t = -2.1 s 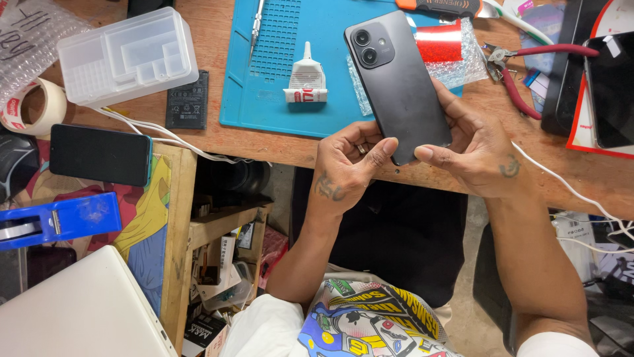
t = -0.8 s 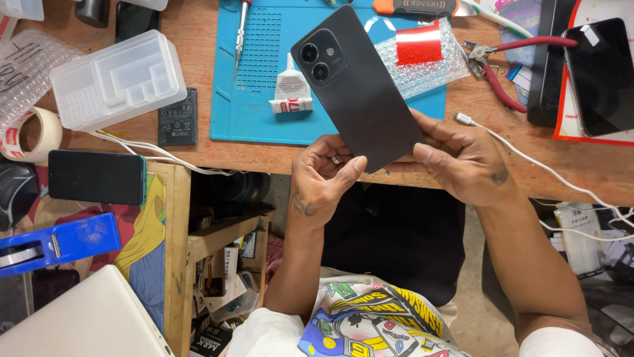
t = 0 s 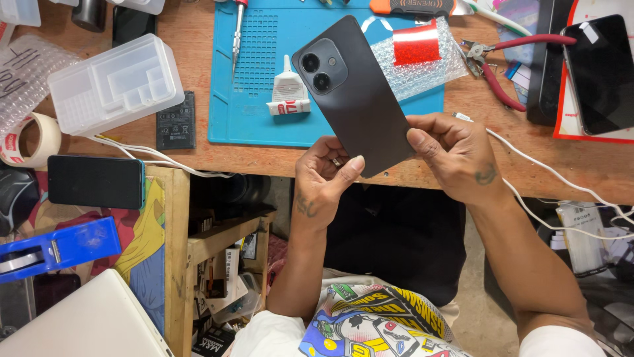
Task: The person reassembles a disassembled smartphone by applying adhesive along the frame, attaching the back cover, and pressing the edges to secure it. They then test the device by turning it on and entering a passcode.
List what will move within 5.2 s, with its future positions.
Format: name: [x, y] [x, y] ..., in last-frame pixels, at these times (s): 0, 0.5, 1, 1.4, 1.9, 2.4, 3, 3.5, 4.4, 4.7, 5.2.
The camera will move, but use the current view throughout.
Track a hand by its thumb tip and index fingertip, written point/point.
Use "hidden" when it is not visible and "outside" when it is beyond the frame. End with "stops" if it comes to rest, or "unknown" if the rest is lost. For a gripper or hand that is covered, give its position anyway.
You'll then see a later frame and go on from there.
dark gray smartphone: [354, 96] [357, 96] [360, 99] [362, 90] [363, 86] [366, 86] [351, 78] [388, 77] [327, 100] [324, 105] [309, 105]
left hand: [359, 158]/[358, 145] [357, 149]/[356, 140] [374, 157]/[358, 135] [377, 157]/[359, 132] [365, 158]/[359, 126] [367, 143]/[364, 134] [369, 129]/[361, 124] [371, 130]/[359, 116] [353, 133]/[352, 120] [365, 132]/[358, 118] [355, 126]/[355, 123]
right hand: [415, 135]/[401, 124] [411, 132]/[393, 121] [403, 136]/[399, 108] [393, 149]/[396, 104] [409, 143]/[398, 102] [415, 141]/[400, 105] [389, 151]/[385, 112] [426, 129]/[425, 114] [401, 126]/[392, 121] [397, 120]/[390, 113] [408, 105]/[393, 110]

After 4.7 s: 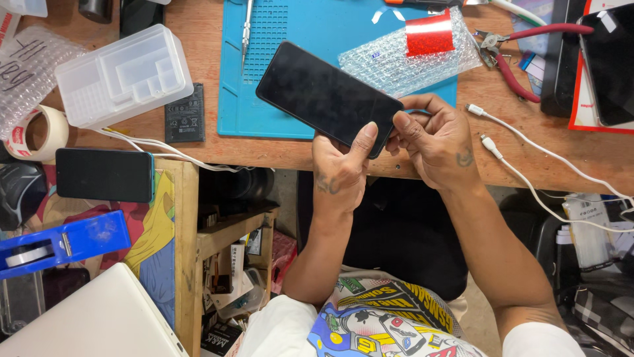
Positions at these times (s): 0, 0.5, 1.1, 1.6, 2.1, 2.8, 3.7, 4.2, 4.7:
dark gray smartphone: [330, 99] [315, 99] [315, 105] [291, 86] [300, 99] [283, 97] [287, 107] [277, 110] [282, 113]
left hand: [371, 127]/[365, 112] [361, 121]/[361, 118] [367, 125]/[355, 107] [344, 101]/[331, 88] [354, 114]/[336, 92] [335, 104]/[313, 78] [340, 125]/[319, 98] [331, 129]/[308, 105] [334, 130]/[309, 104]
right hand: [404, 115]/[397, 108] [416, 99]/[400, 105] [393, 115]/[395, 104] [362, 149]/[359, 113] [375, 142]/[384, 67] [351, 136]/[353, 85] [362, 88]/[363, 83] [384, 68]/[378, 87] [373, 81]/[374, 95]

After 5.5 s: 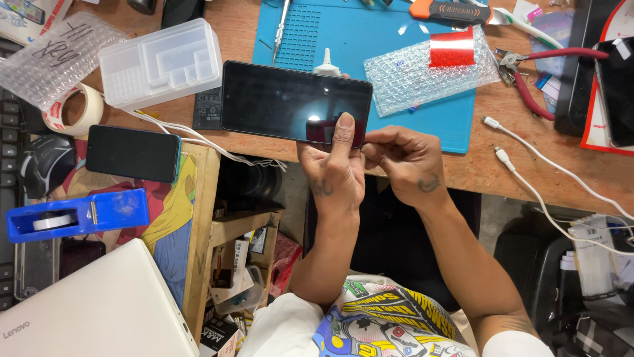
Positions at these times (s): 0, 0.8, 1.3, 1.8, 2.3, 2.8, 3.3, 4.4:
dark gray smartphone: [296, 103] [217, 131] outside outside [225, 153] [296, 82] [301, 80] [326, 83]
blue tape dispenser: [78, 215] [78, 215] [78, 215] [63, 166] [392, 46] [405, 45] [404, 52] [404, 52]
left hand: [347, 121]/[326, 102] [271, 123]/[266, 118] [7, 334]/outside [56, 325]/[17, 303] [287, 173]/[253, 134] [345, 112]/[332, 84] [348, 112]/[336, 84] [362, 124]/[355, 100]
right hand: [366, 147]/[363, 135] [314, 137]/[316, 148] [113, 253]/[61, 197] [128, 206]/[118, 152] [387, 94]/[434, 63] [422, 90]/[443, 57] [434, 74]/[438, 71] [443, 123]/[447, 117]

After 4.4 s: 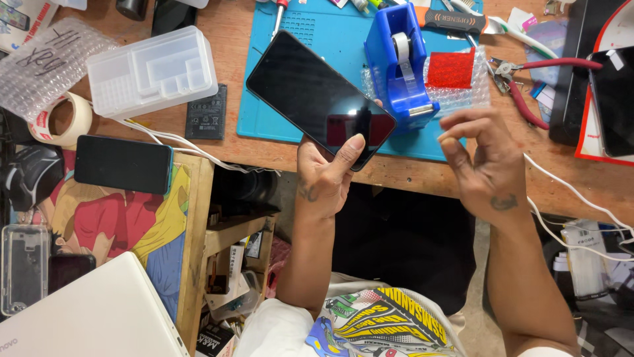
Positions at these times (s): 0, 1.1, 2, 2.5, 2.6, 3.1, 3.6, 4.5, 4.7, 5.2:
dark gray smartphone: [321, 100] [326, 106] [329, 114] [361, 148] [364, 156] [301, 141] [293, 129] [316, 109] [315, 108] [323, 115]
piece of clear tape: [440, 135] [393, 151] [397, 160] [415, 199] [415, 210] [363, 174] hidden hidden hidden hidden
left hand: [359, 142]/[350, 117] [377, 159]/[374, 133] [362, 156]/[367, 121] [374, 188]/[382, 157] [376, 199]/[383, 160] [336, 174]/[327, 141] [329, 162]/[321, 127] [359, 151]/[356, 138] [358, 150]/[353, 143] [366, 157]/[360, 137]
right hand: [441, 142]/[445, 135] [397, 152]/[411, 156] [403, 175]/[403, 152] [409, 173]/[426, 165] [407, 165]/[428, 164] [443, 103]/[451, 98] [428, 124]/[431, 122] [371, 178]/[384, 180] [369, 175]/[383, 179] [374, 173]/[385, 159]

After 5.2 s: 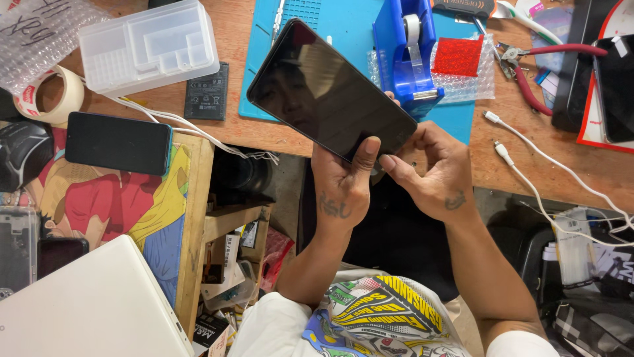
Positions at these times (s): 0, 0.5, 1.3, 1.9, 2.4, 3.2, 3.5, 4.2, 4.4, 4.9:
dark gray smartphone: [332, 95] [341, 97] [382, 132] [343, 123] [430, 166] [314, 108] [323, 98] [365, 101] [365, 100] [355, 97]
piece of clear tape: hidden [405, 132] [422, 162] hidden hidden [244, 92] hidden hidden hidden hidden
piece of clear tape: [380, 162] [378, 166] [397, 187] hidden hidden [261, 60] hidden hidden hidden hidden
piece of clear tape: hidden hidden hidden hidden hidden hidden hidden [444, 73] [446, 111] [425, 148]
left hand: [378, 138]/[371, 118] [364, 127]/[366, 94] [378, 155]/[381, 128] [399, 169]/[366, 125] [433, 214]/[443, 192] [357, 129]/[348, 100] [365, 127]/[367, 102] [397, 130]/[401, 111] [398, 129]/[404, 109] [390, 129]/[396, 102]
right hand: [382, 158]/[393, 144] [393, 171]/[396, 151] [410, 130]/[426, 153] [411, 154]/[410, 160] [452, 102]/[452, 109] [423, 126]/[467, 85] [404, 110]/[431, 76] [462, 94]/[460, 89] [451, 118]/[451, 110] [437, 156]/[439, 154]

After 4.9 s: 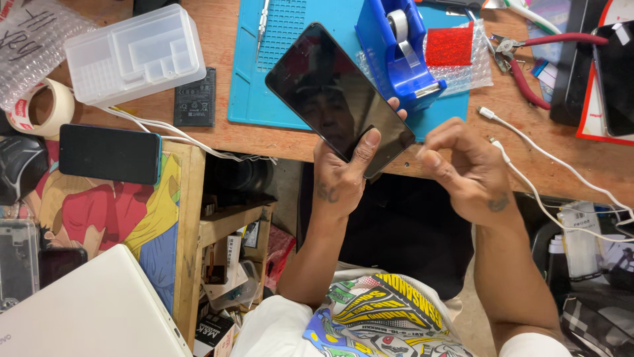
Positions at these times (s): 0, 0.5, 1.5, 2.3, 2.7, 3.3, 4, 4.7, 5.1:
dark gray smartphone: [340, 100] [341, 102] [346, 107] [374, 144] [344, 120] [333, 113] [326, 104] [332, 97] [335, 102]
piece of clear tape: [414, 149] [407, 147] [410, 161] [419, 191] hidden hidden hidden hidden hidden
piece of clear tape: hidden hidden hidden hidden hidden hidden [438, 108] [381, 163] [379, 161]
left hand: [377, 132]/[382, 104] [382, 137]/[390, 112] [369, 141]/[381, 110] [389, 178]/[389, 152] [384, 160]/[389, 133] [350, 141]/[353, 125] [341, 131]/[345, 114] [355, 136]/[357, 117] [359, 140]/[362, 121]
right hand: [427, 157]/[429, 155] [412, 152]/[418, 155] [407, 176]/[414, 147] [416, 148]/[439, 151] [416, 174]/[428, 153] [448, 82]/[449, 74] [445, 117]/[448, 115] [386, 165]/[398, 170] [383, 164]/[398, 163]

